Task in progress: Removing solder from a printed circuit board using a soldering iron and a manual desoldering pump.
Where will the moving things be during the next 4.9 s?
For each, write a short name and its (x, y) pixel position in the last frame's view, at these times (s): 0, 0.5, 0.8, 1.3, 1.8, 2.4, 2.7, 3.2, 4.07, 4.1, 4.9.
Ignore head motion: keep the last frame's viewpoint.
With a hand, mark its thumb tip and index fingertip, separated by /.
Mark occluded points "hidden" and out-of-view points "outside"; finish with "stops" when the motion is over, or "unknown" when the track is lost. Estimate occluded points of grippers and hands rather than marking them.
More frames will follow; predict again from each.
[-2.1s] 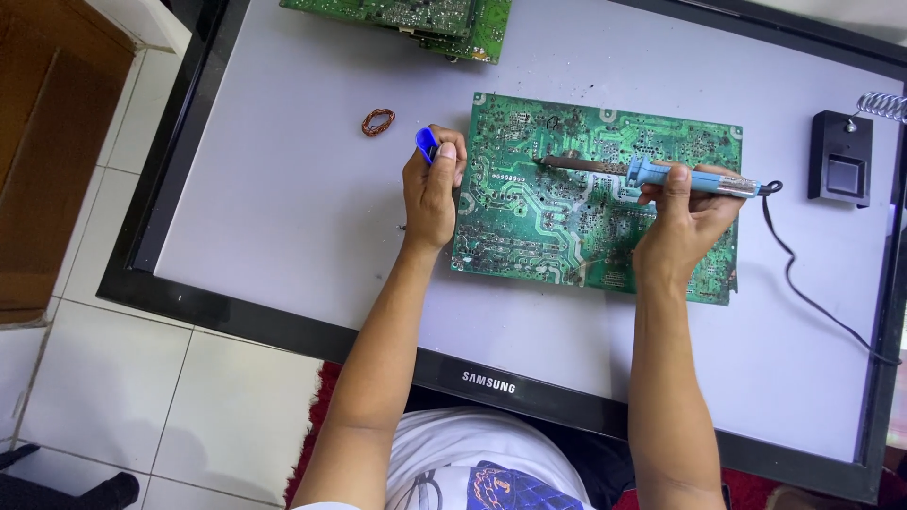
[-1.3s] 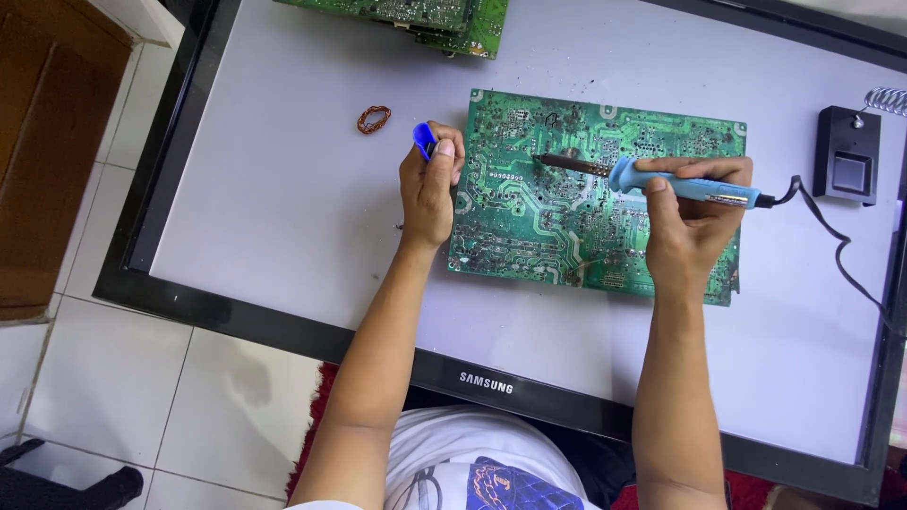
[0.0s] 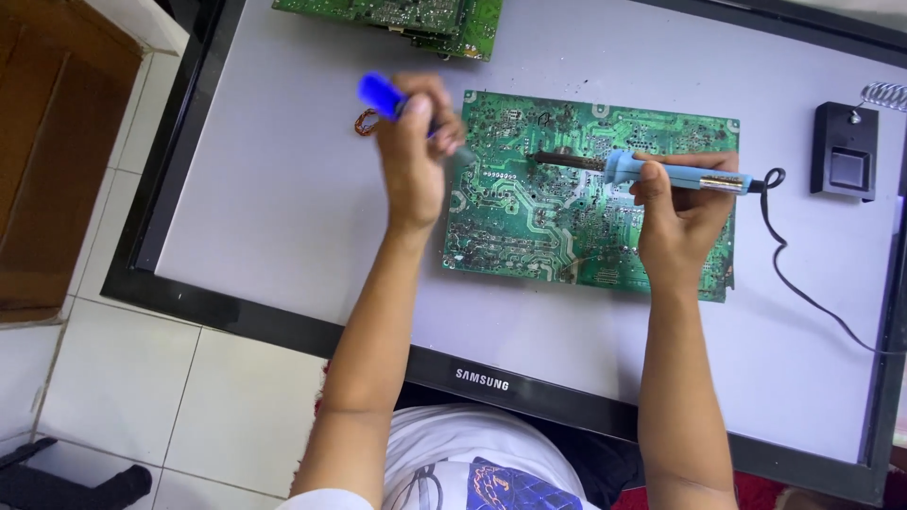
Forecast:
light blue soldering iron: (635, 169) (656, 173) (698, 166) (658, 166) (639, 166) (639, 169) (638, 173) (636, 171) (639, 170) (639, 171) (641, 162)
blue desoldering pump: (414, 118) (509, 100) (516, 112) (403, 132) (420, 144) (427, 136) (423, 138) (419, 138) (431, 137) stops
left hand: (427, 101)/(445, 109) (525, 86)/(541, 97) (559, 103)/(551, 101) (408, 108)/(434, 114) (410, 118)/(453, 162) (443, 129)/(468, 139) (439, 130)/(458, 143) (438, 132)/(453, 145) (447, 130)/(463, 135) (447, 131)/(463, 136) (452, 133)/(467, 142)
right hand: (651, 162)/(675, 166) (677, 163)/(701, 169) (729, 156)/(745, 167) (683, 154)/(698, 160) (665, 156)/(680, 158) (659, 161)/(681, 166) (657, 171)/(684, 172) (663, 162)/(682, 165) (674, 159)/(692, 176) (674, 158)/(691, 175) (668, 143)/(692, 160)

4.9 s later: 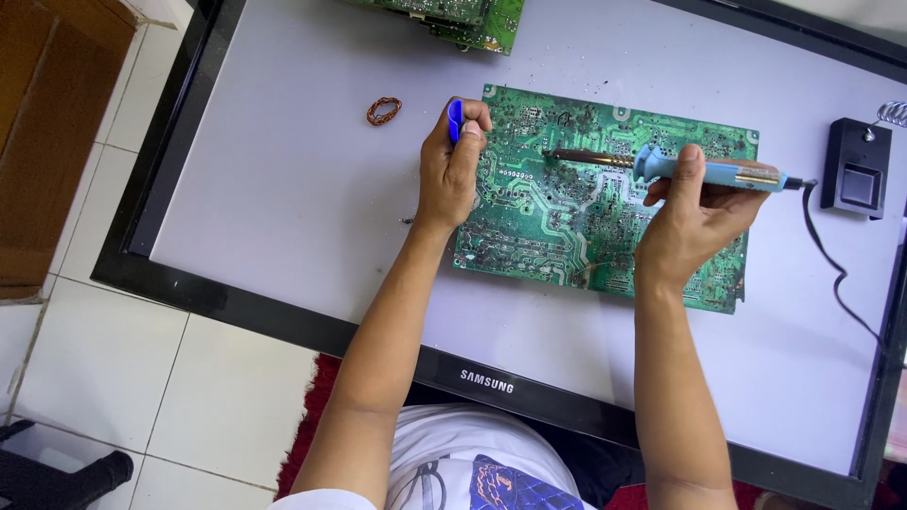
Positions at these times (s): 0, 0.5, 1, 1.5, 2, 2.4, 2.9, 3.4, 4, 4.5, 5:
light blue soldering iron: (666, 167) (623, 120) (670, 153) (671, 168) (664, 171) (659, 181) (651, 192) (642, 201) (634, 207) (658, 198) (710, 194)
blue desoldering pump: (456, 133) (454, 133) (434, 127) (436, 129) (432, 128) (432, 127) (434, 128) (436, 133) (476, 79) (531, 85) (555, 92)
left hand: (474, 125)/(488, 135) (474, 124)/(486, 135) (453, 120)/(467, 127) (453, 122)/(468, 129) (450, 121)/(465, 129) (450, 119)/(464, 128) (451, 121)/(466, 128) (450, 123)/(464, 129) (490, 62)/(508, 67) (549, 69)/(560, 79) (587, 87)/(598, 90)
right hand: (697, 149)/(718, 168) (613, 99)/(651, 93) (707, 132)/(719, 145) (710, 159)/(713, 174) (696, 163)/(707, 175) (685, 192)/(705, 186) (678, 220)/(688, 206) (657, 244)/(660, 231) (639, 245)/(641, 251) (667, 234)/(669, 223) (727, 224)/(737, 212)

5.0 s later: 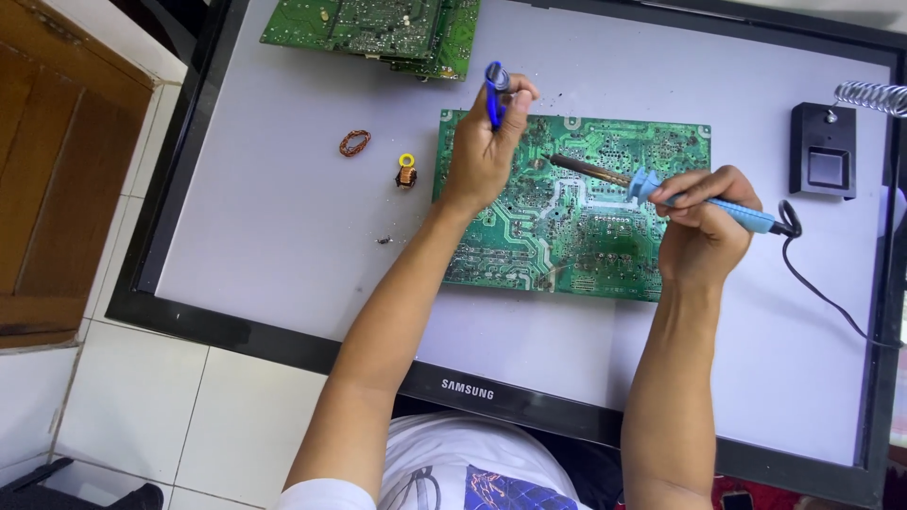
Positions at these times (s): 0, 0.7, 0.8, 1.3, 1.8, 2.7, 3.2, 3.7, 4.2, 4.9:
light blue soldering iron: (658, 190) (638, 168) (631, 169) (614, 169) (611, 171) (530, 140) (569, 89) (614, 124) (609, 139) (619, 165)
blue desoldering pump: (495, 111) (392, 169) (395, 167) (394, 159) (395, 164) (389, 169) (383, 168) stops
left hand: (521, 103)/(536, 105) (369, 146)/(425, 179) (387, 147)/(436, 176) (409, 150)/(435, 154) (410, 154)/(434, 159) (403, 156)/(426, 161) (394, 158)/(417, 161) stops
right hand: (677, 217)/(685, 205) (675, 155)/(686, 157) (671, 155)/(681, 156) (647, 155)/(666, 156) (640, 151)/(658, 167) (514, 129)/(538, 120) (580, 45)/(604, 32) (646, 91)/(659, 101) (633, 116)/(658, 116) (649, 157)/(669, 162)

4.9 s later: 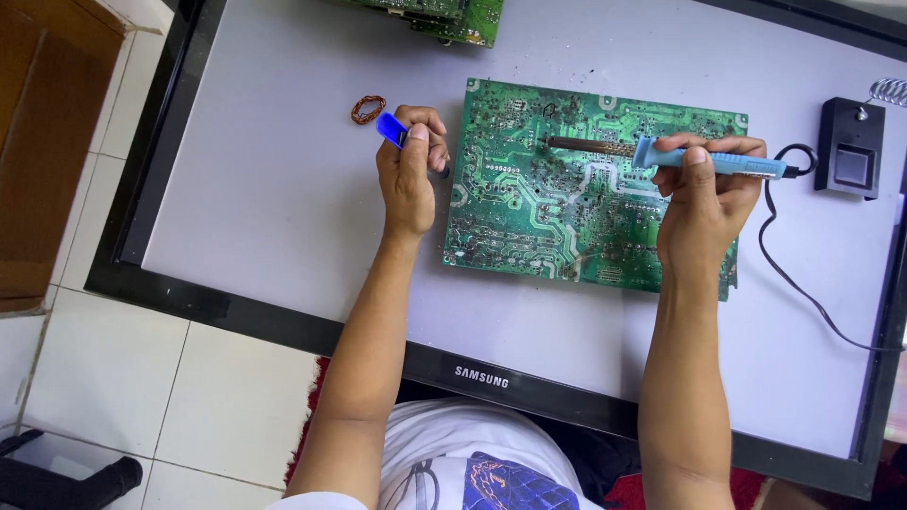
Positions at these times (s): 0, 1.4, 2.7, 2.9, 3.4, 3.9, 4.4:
light blue soldering iron: (662, 154) (647, 114) (649, 146) (649, 145) (650, 146) (652, 147) (733, 143)
blue desoldering pump: (408, 142) (408, 139) (486, 81) (498, 83) (507, 85) (511, 88) (526, 88)
left hand: (421, 129)/(440, 139) (422, 126)/(440, 136) (498, 59)/(519, 68) (511, 61)/(531, 69) (521, 63)/(540, 75) (528, 67)/(544, 78) (572, 83)/(559, 67)
right hand: (696, 147)/(717, 155) (662, 92)/(691, 91) (668, 128)/(681, 126) (668, 127)/(681, 126) (672, 128)/(694, 129) (677, 126)/(689, 131) (777, 116)/(792, 132)

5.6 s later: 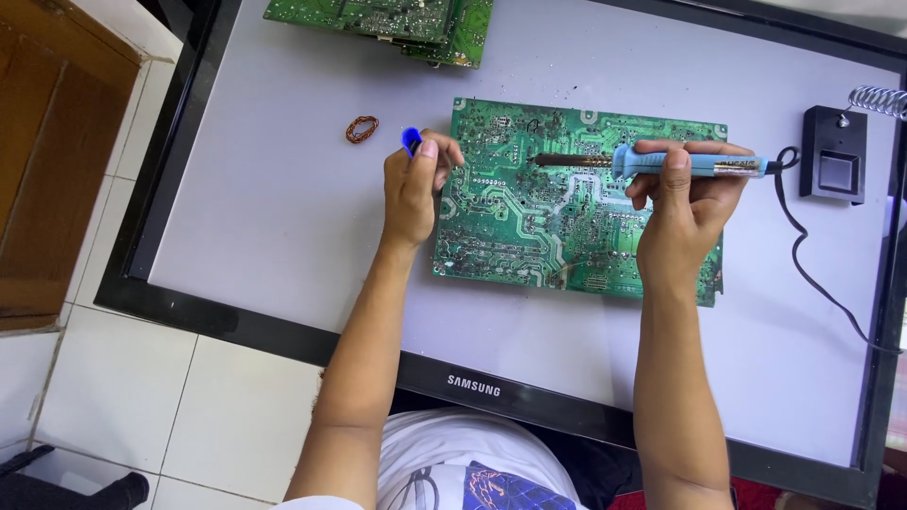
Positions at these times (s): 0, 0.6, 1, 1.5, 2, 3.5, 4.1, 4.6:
light blue soldering iron: (642, 163) (629, 165) (625, 165) (617, 155) (623, 150) (625, 166) (711, 158) (658, 162)
blue desoldering pump: (418, 152) (410, 152) (399, 153) (399, 154) (404, 155) (485, 107) (473, 103) (402, 154)
left hand: (430, 143)/(463, 165) (428, 143)/(450, 160) (413, 141)/(436, 156) (414, 142)/(438, 158) (419, 144)/(437, 159) (500, 89)/(522, 103) (510, 91)/(513, 95) (393, 143)/(434, 168)
right hand: (682, 149)/(691, 156) (666, 149)/(675, 158) (658, 150)/(672, 159) (642, 139)/(667, 141) (657, 126)/(674, 138) (651, 153)/(669, 155) (757, 147)/(772, 153) (709, 151)/(713, 157)

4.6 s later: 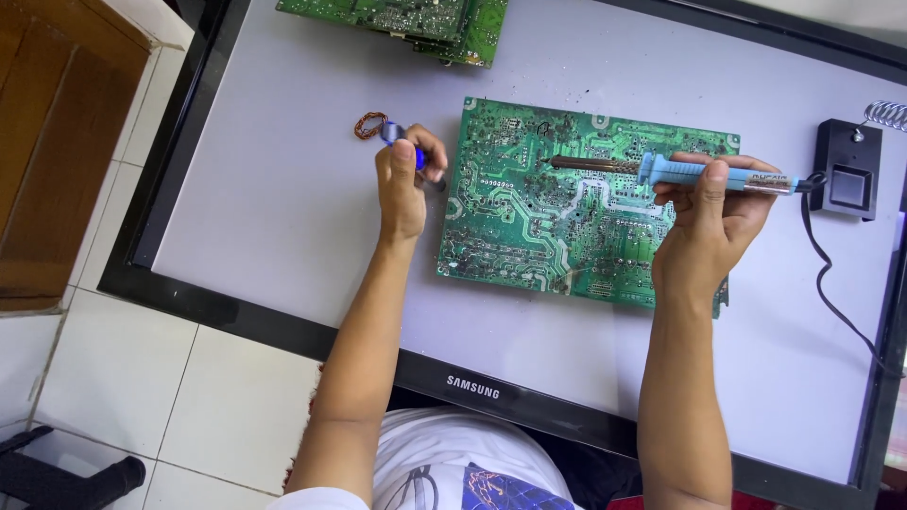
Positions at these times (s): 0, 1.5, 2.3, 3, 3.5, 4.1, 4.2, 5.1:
light blue soldering iron: (669, 171) (637, 170) (629, 165) (619, 161) (608, 156) (646, 175) (641, 175) (617, 182)
left hand: (403, 143)/(442, 169) (417, 137)/(433, 150) (424, 142)/(439, 154) (426, 141)/(436, 159) (429, 142)/(441, 159) (411, 139)/(429, 150) stops
right hand: (721, 163)/(725, 168) (671, 166)/(686, 166) (657, 156)/(676, 161) (624, 167)/(643, 151) (605, 155)/(618, 143) (671, 174)/(684, 170) (665, 173)/(681, 171) (618, 186)/(639, 177)

